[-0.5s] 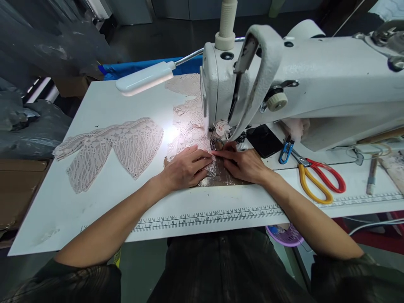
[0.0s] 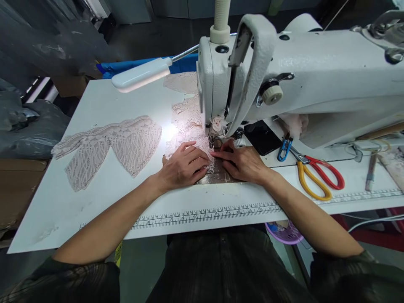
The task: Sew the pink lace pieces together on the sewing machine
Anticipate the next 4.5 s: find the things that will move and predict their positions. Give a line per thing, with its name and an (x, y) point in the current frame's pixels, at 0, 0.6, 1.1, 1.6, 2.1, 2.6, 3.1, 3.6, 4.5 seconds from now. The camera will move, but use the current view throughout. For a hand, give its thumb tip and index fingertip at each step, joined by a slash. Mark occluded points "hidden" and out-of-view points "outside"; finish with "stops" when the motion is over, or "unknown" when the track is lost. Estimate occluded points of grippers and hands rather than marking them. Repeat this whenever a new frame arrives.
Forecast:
pink lace piece: (190, 140) (191, 141) (189, 144) (190, 140) (190, 138) (191, 135) (191, 132) (191, 130) (189, 125)
left hand: (207, 166)/(208, 167) (207, 168)/(208, 171) (209, 176)/(209, 173) (209, 174)/(207, 170) (208, 170)/(208, 163) (207, 168)/(209, 157) (208, 166)/(208, 152) (208, 164)/(208, 149) (205, 158)/(209, 145)
right hand: (223, 162)/(211, 154) (224, 162)/(210, 158) (222, 166)/(209, 162) (221, 164)/(210, 157) (220, 159)/(210, 151) (221, 161)/(210, 155) (219, 159)/(209, 152) unknown

